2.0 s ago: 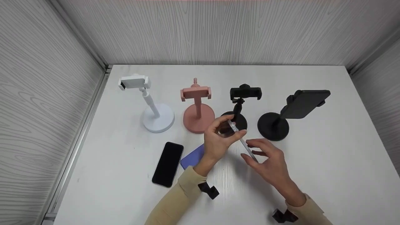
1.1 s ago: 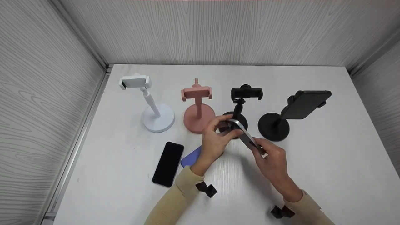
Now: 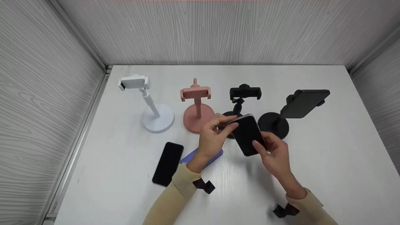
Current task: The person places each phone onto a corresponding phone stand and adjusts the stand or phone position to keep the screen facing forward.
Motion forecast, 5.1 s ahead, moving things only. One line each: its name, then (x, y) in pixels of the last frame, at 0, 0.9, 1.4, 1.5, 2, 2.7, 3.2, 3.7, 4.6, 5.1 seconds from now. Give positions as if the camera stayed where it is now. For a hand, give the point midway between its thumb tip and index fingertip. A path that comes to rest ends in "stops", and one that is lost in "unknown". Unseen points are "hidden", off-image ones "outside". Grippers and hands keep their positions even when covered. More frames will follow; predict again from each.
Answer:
silver-edged white phone: (248, 135) (245, 134) (245, 134) (245, 134) (249, 131) (247, 119) (247, 109) (246, 105) stops
left hand: (234, 118) (236, 114) (237, 115) (236, 113) (231, 102) (229, 92) (230, 90) (231, 89) (233, 92) (233, 94)
right hand: (250, 136) (241, 136) (239, 137) (239, 138) (241, 135) (237, 124) (237, 113) (237, 109) stops

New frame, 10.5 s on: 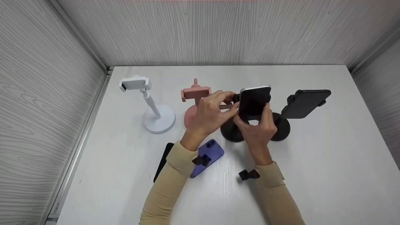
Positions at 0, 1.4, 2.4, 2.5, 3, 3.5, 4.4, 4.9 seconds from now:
left hand: (234, 98) (235, 97) (236, 96) (236, 96) (239, 96) (241, 95) (239, 97) (224, 104)

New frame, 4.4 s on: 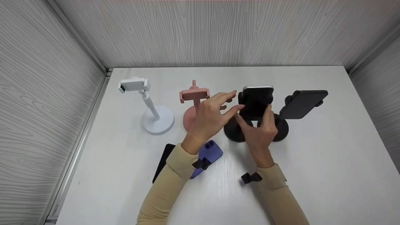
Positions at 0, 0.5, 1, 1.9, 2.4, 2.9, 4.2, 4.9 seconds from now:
left hand: (237, 98) (223, 105) (201, 110) (188, 107) (193, 104) (196, 99) stops
right hand: (249, 105) (250, 106) (256, 111) (221, 145) (209, 152) (203, 154) (204, 156) (209, 159)

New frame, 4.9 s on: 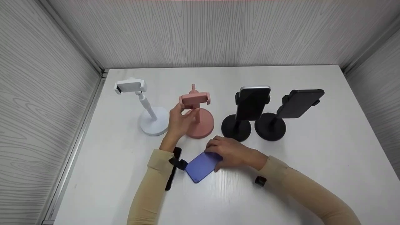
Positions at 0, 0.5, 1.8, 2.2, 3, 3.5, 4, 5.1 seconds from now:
blue phone: (206, 163) (207, 164) (208, 164) (207, 164) (208, 165) (209, 166) (210, 167) (216, 163)
right hand: (207, 159) (208, 159) (208, 159) (209, 160) (209, 156) (209, 155) (211, 157) (219, 153)

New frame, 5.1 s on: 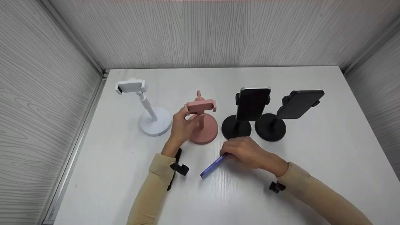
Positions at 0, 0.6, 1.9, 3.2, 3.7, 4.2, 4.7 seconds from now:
blue phone: (216, 164) (222, 160) (224, 157) (225, 147) (222, 140) (222, 138) (226, 138)
left hand: (199, 107) (199, 109) (218, 144) (214, 141) (211, 137) (211, 136) (210, 131)
right hand: (219, 154) (227, 148) (229, 147) (239, 134) (239, 138) (230, 145) (232, 142)

